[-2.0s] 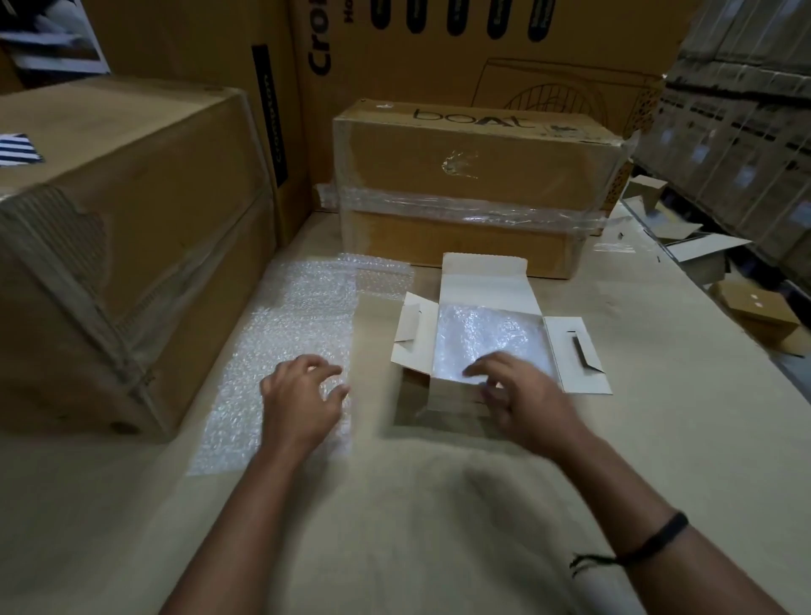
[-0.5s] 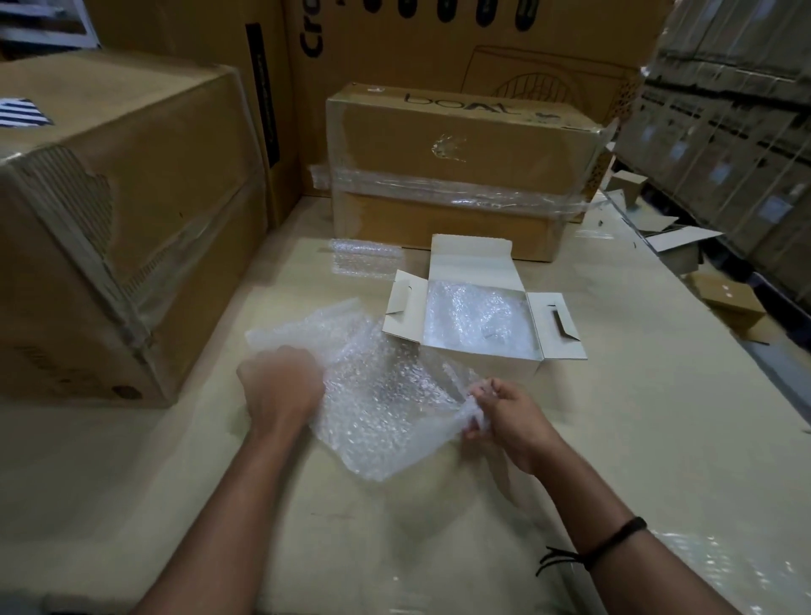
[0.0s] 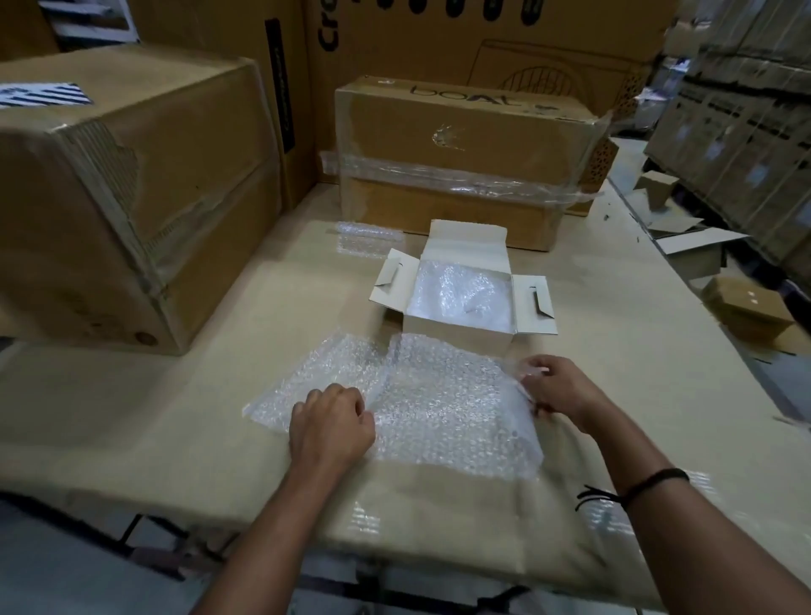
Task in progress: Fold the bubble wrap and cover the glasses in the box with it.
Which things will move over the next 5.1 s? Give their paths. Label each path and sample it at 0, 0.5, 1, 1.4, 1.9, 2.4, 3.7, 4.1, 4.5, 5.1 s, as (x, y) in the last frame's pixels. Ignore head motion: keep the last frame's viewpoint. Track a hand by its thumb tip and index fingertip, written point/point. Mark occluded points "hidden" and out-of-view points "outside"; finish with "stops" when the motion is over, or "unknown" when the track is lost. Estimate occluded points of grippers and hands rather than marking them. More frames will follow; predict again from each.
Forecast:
large bubble wrap sheet: (405, 406) (430, 422) (436, 414) (458, 429) (483, 423) (510, 437) (477, 404) (461, 376) (463, 365) (464, 334)
left hand: (365, 406)/(360, 409) (322, 393)/(305, 387) (287, 392)/(280, 386) (394, 429)/(394, 406) (438, 415)/(441, 382) (462, 435)/(456, 403) (405, 348)/(406, 350) (415, 307)/(415, 293) (422, 296)/(421, 292) (423, 257)/(422, 251)
right hand: (527, 381)/(518, 377) (489, 441)/(500, 406) (451, 422)/(465, 412) (391, 358)/(424, 343) (544, 384)/(543, 349) (597, 421)/(586, 387) (493, 324)/(501, 324) (513, 307)/(517, 317) (507, 308)/(515, 316) (512, 273)/(518, 279)

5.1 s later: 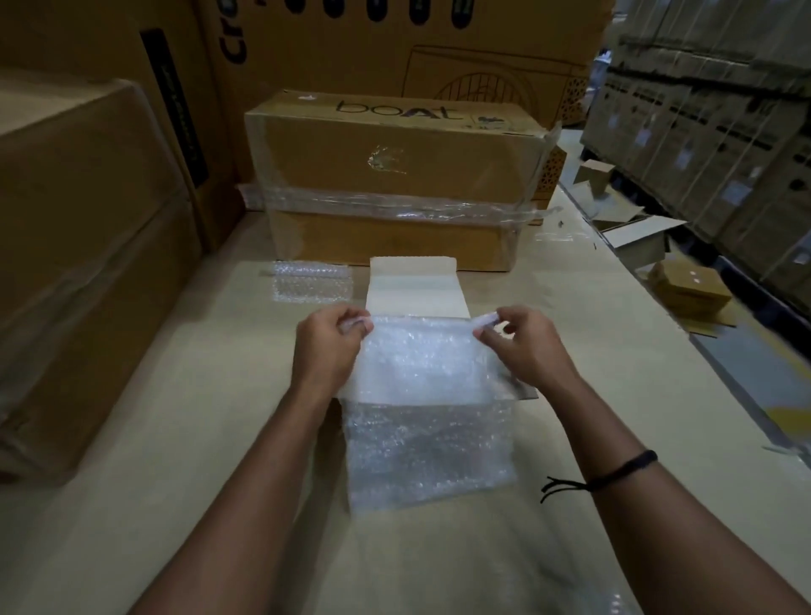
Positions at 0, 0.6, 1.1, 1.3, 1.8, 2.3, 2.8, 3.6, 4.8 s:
large bubble wrap sheet: (428, 408) (427, 372) (427, 373) (426, 376) (424, 376) (427, 377) (427, 375) (424, 372) (422, 361)
left hand: (369, 319)/(367, 310) (381, 307)/(380, 286) (385, 315)/(384, 318) (394, 328)/(386, 328) (394, 334)/(397, 317) (411, 329)/(394, 327) (418, 325)/(389, 330) (401, 324)/(376, 336) (382, 378)/(389, 349)
right hand: (476, 326)/(483, 331) (464, 312)/(462, 307) (464, 317)/(456, 319) (454, 325)/(454, 326) (447, 332)/(431, 325) (450, 331)/(437, 324) (447, 331)/(451, 333) (455, 334)/(437, 331) (464, 390)/(457, 350)

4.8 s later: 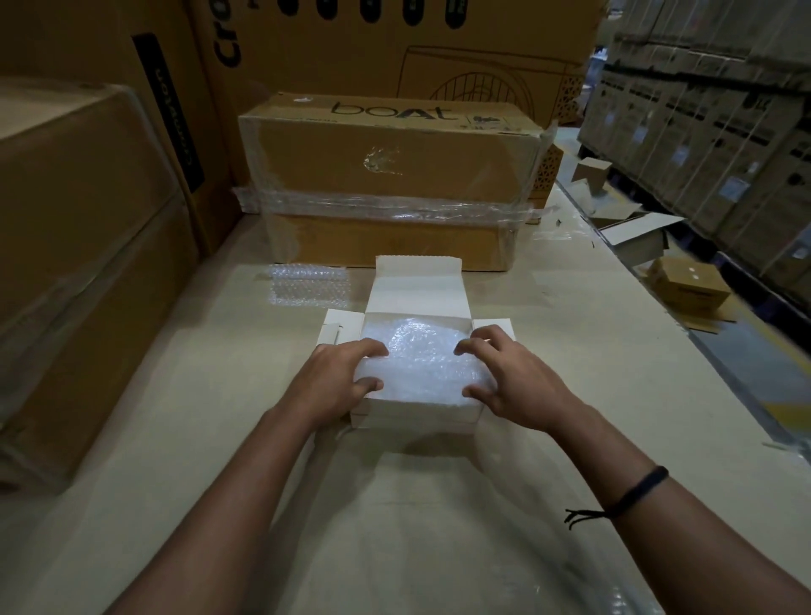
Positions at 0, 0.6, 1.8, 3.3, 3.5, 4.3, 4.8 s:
left hand: (381, 380)/(387, 351) (392, 385)/(388, 393) (414, 383)/(395, 383) (381, 382)/(372, 358) (388, 394)/(380, 368) (374, 381)/(366, 362) (378, 385)/(365, 377)
right hand: (463, 391)/(456, 351) (466, 394)/(447, 394) (452, 398)/(450, 324) (458, 370)/(447, 316) (430, 384)/(410, 341) (460, 378)/(470, 379) (468, 376)/(474, 384)

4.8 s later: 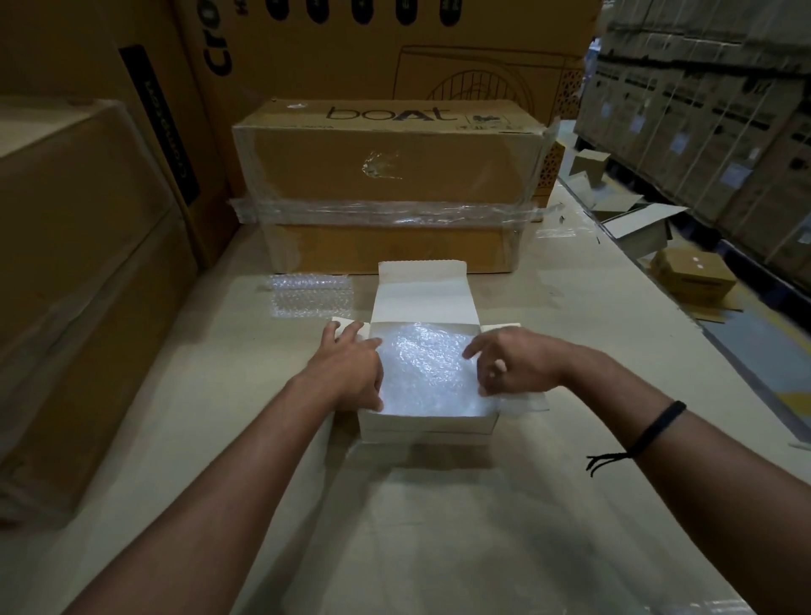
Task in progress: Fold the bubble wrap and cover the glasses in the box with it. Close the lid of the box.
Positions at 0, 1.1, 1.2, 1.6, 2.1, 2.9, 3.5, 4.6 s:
left hand: (387, 400)/(373, 391) (396, 403)/(375, 391) (395, 406)/(371, 396) (380, 370)/(367, 342) (385, 363)/(386, 337) (418, 385)/(401, 347) (409, 382)/(401, 347) (405, 381)/(402, 353)
right hand: (480, 388)/(487, 396) (432, 391)/(422, 378) (424, 403)/(418, 389) (416, 380)/(413, 339) (426, 362)/(430, 322) (501, 359)/(489, 342) (450, 412)/(453, 375) (469, 210)/(467, 219)

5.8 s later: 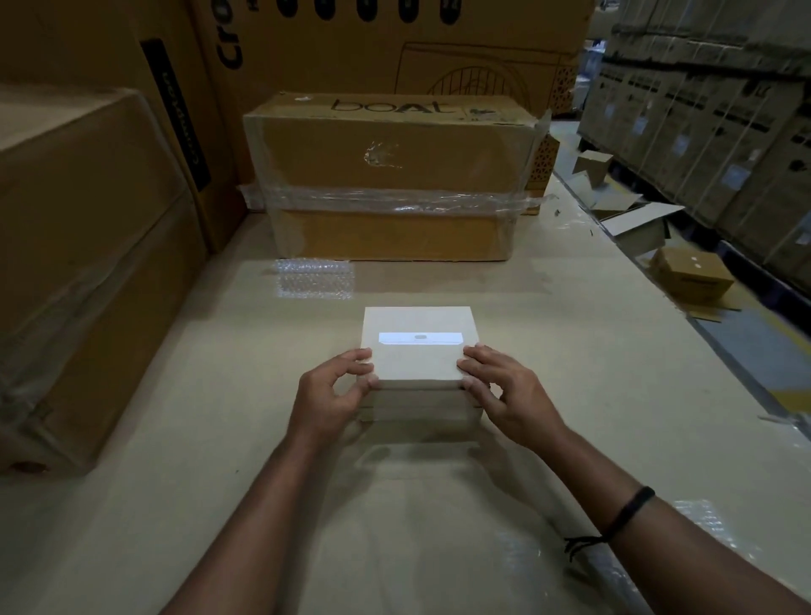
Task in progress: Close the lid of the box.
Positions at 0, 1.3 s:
left hand: (372, 378)/(373, 371) (384, 401)/(369, 355)
right hand: (464, 375)/(458, 360) (438, 397)/(449, 345)

